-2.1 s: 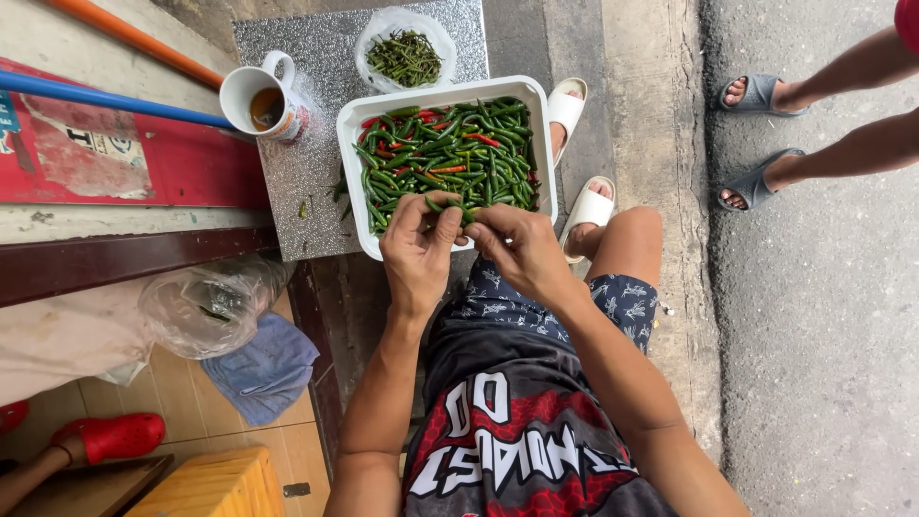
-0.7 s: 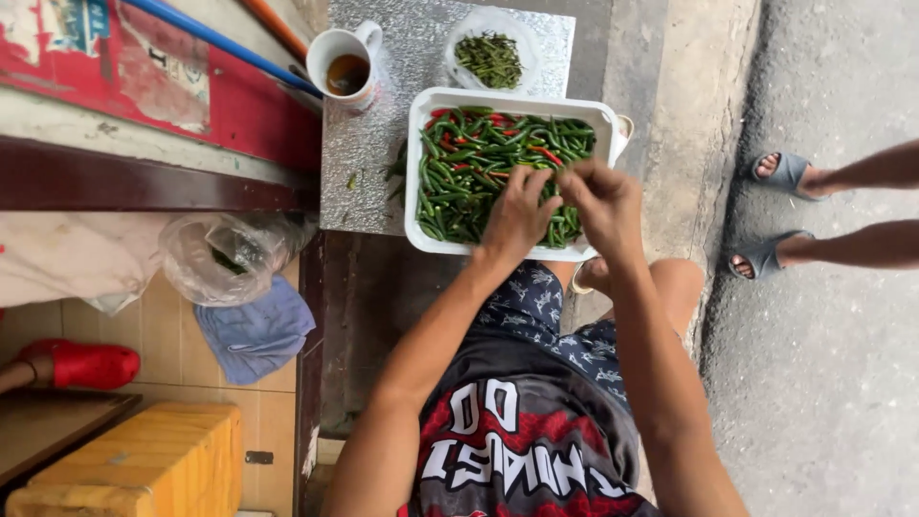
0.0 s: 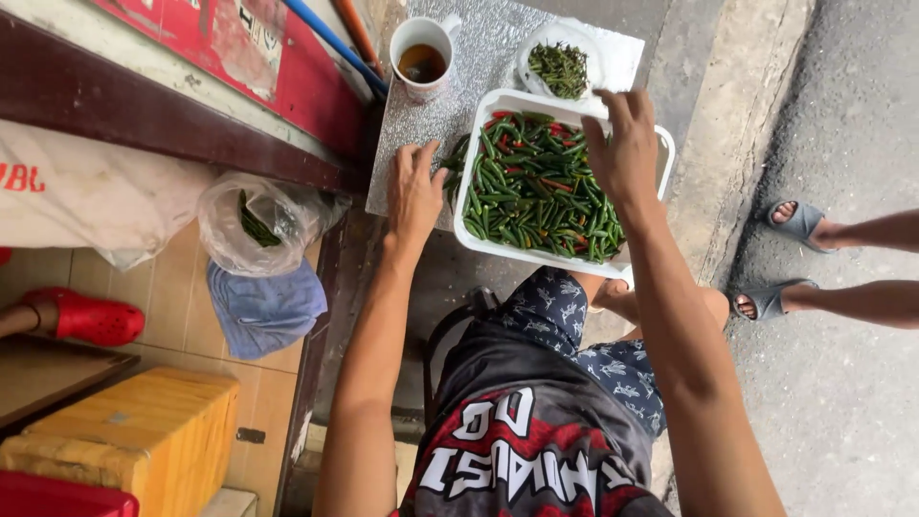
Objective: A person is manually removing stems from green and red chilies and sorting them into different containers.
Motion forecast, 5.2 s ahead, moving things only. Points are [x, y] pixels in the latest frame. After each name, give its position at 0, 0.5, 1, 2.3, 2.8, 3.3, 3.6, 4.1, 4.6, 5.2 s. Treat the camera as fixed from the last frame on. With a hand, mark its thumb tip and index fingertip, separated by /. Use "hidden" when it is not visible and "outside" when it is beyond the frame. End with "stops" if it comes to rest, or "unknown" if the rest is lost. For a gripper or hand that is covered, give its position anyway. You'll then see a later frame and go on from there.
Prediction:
small bunch of green chilies: [455, 158] [456, 155] [461, 187] [535, 199] [554, 219] [557, 214] [555, 215] [556, 235] hidden hidden
left hand: [442, 169]/[437, 148] [441, 172]/[442, 160] [445, 192]/[449, 183] [536, 212]/[538, 204] [559, 223]/[563, 212] [574, 209]/[574, 203] [572, 207]/[574, 203] [561, 224]/[564, 224] [547, 175]/[550, 163] [530, 228]/[535, 216]
right hand: [590, 114]/[598, 90] [545, 185]/[544, 168] [481, 196]/[472, 165] [546, 215]/[542, 219] [581, 222]/[576, 216] [593, 218]/[584, 209] [585, 216]/[579, 219] [579, 243]/[574, 255] [660, 236]/[645, 235] [584, 88]/[585, 80]

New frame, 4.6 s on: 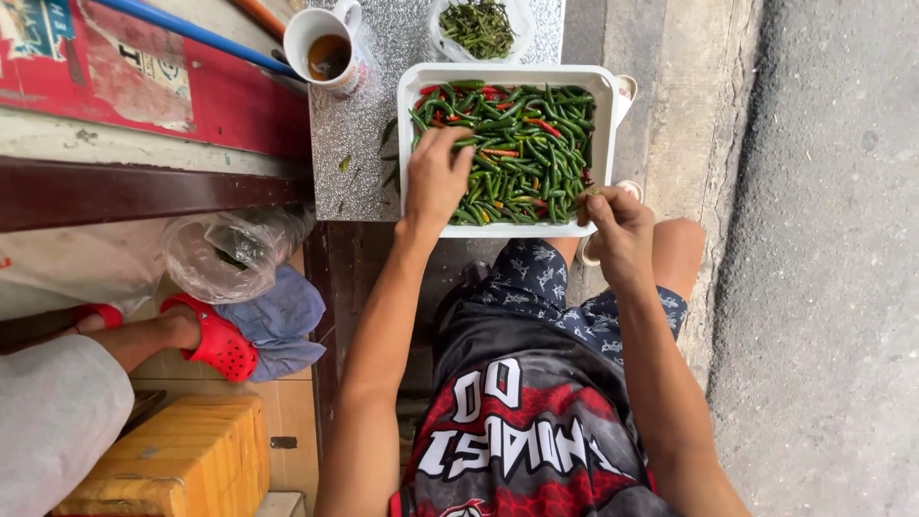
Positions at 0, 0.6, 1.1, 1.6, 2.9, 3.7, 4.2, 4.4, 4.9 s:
green chili: hidden hidden hidden hidden [374, 230] [407, 238] [421, 243] [423, 230] hidden
left hand: [470, 154]/[471, 141] [456, 215]/[457, 203] [393, 177]/[381, 160] [385, 173]/[384, 169] [368, 238]/[357, 202] [419, 244]/[406, 236] [419, 241]/[421, 236] [424, 227]/[419, 221] [354, 212]/[355, 203]
right hand: [588, 197]/[576, 198] [482, 54]/[482, 45] [560, 158]/[555, 137] [538, 239]/[533, 222] [392, 233]/[387, 216] [414, 241]/[404, 230] [430, 239]/[434, 243] [464, 211]/[463, 207] [494, 60]/[498, 60]

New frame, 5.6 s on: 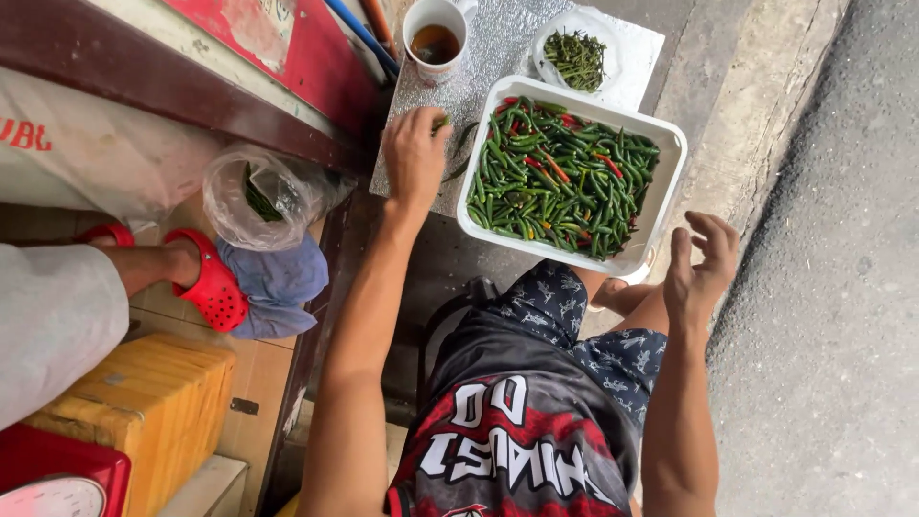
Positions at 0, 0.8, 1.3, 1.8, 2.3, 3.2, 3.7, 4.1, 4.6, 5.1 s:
curved green chili: [439, 124] [453, 195] [465, 215] [436, 251] [384, 298] hidden hidden hidden hidden hidden
dark green chili: [458, 169] [458, 169] [458, 169] [458, 169] [458, 169] [458, 169] [458, 169] [450, 170] [438, 185] [449, 219]
left hand: [446, 126]/[442, 121] [458, 203]/[459, 191] [461, 218]/[464, 211] [439, 254]/[440, 250] [392, 296]/[389, 286] [511, 213]/[512, 204] [410, 224]/[411, 212] [444, 174]/[440, 164] [444, 186]/[443, 177] [452, 220]/[459, 211]
right hand: [680, 228]/[686, 213] [487, 236]/[493, 213] [490, 232]/[485, 230] [444, 265]/[437, 235] [402, 298]/[404, 294] [616, 249]/[602, 254] [568, 67]/[570, 40] [596, 193]/[589, 185] [538, 229]/[537, 215] [462, 233]/[463, 232]

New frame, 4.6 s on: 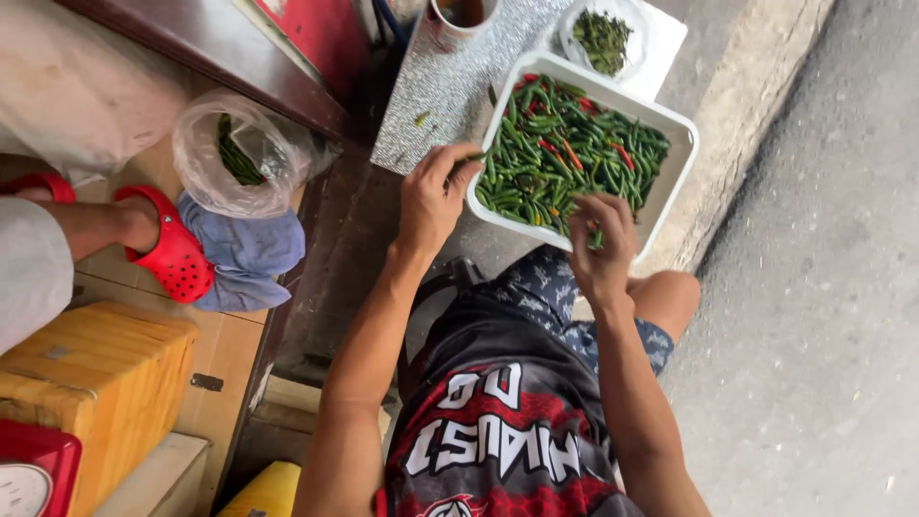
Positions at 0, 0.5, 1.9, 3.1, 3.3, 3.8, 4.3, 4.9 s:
dark green chili: [471, 158] [493, 198] hidden hidden hidden hidden hidden hidden
green chili: [492, 95] [492, 95] hidden [507, 229] [509, 234] hidden hidden hidden
short dark green chili: hidden hidden [485, 147] [485, 147] [485, 147] [485, 147] [470, 138] [454, 127]
left hand: [477, 159]/[477, 149] [497, 199]/[502, 189] [478, 111]/[475, 101] [516, 231]/[520, 223] [516, 229]/[520, 224] [531, 177]/[531, 155] [445, 173]/[471, 129] [445, 128]/[449, 123]
right hand: [572, 213]/[574, 198] [501, 212]/[500, 211] [653, 115]/[646, 108] [520, 238]/[522, 244] [529, 227]/[530, 234] [671, 111]/[651, 109] [673, 62]/[686, 38] [662, 205]/[664, 195]

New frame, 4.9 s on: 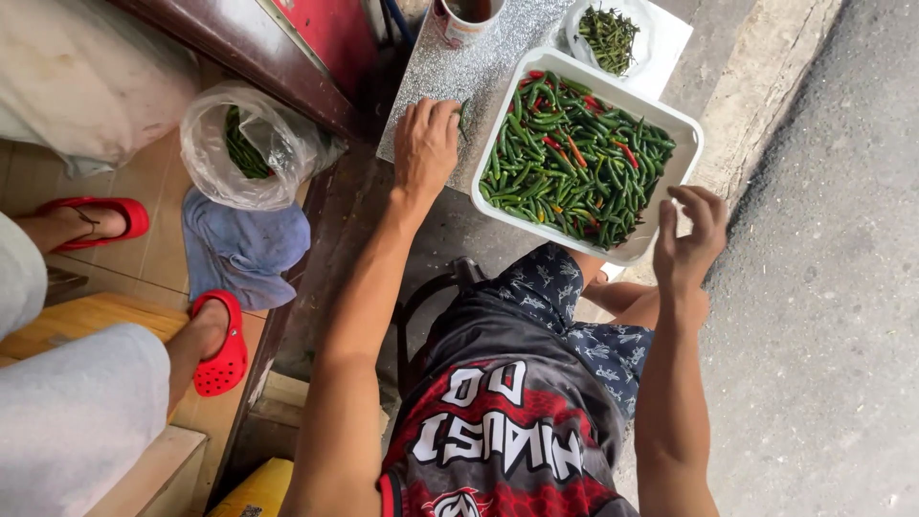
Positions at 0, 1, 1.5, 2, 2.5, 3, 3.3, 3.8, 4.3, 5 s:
short dark green chili: [464, 115] [458, 200] [514, 139] hidden hidden hidden hidden hidden hidden hidden
left hand: [455, 116]/[458, 112] [470, 202]/[468, 188] [517, 152]/[511, 137] [590, 22]/[593, 12] [351, 231]/[347, 214] [373, 172]/[369, 158] [374, 207]/[373, 197] [375, 269]/[377, 261] [237, 178]/[240, 164] [299, 145]/[260, 128]
right hand: [669, 196]/[671, 186] [485, 218]/[484, 219] [581, 239]/[579, 242] [628, 250]/[622, 254] [556, 203]/[552, 206] [527, 170]/[526, 154] [627, 153]/[625, 149] unknown

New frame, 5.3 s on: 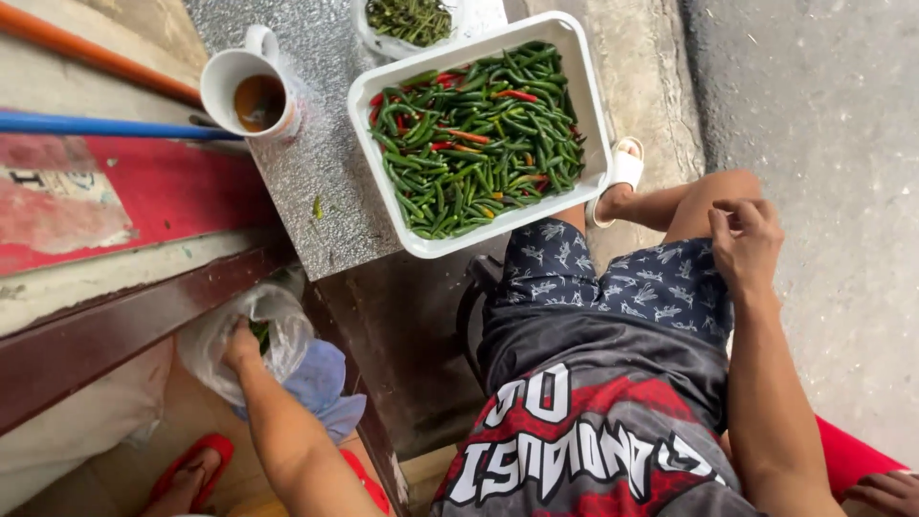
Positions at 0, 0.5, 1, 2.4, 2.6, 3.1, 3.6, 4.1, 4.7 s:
handful of chilies with stems: hidden hidden hidden hidden hidden [245, 338] [233, 361] [247, 401] [335, 183]
left hand: [242, 317]/[240, 330] [208, 329]/[210, 332] [246, 337]/[236, 342] [253, 329]/[251, 335] [255, 329]/[251, 336] [254, 330]/[243, 335] [234, 361]/[227, 353] [257, 399]/[244, 397] [342, 204]/[318, 180]
right hand: [719, 210]/[718, 206] [499, 305]/[507, 297] [299, 270]/[273, 246] [340, 296]/[315, 285] [347, 297]/[341, 290] [389, 100]/[373, 106] [393, 87]/[391, 65] [583, 142]/[583, 127] [601, 176]/[595, 173]

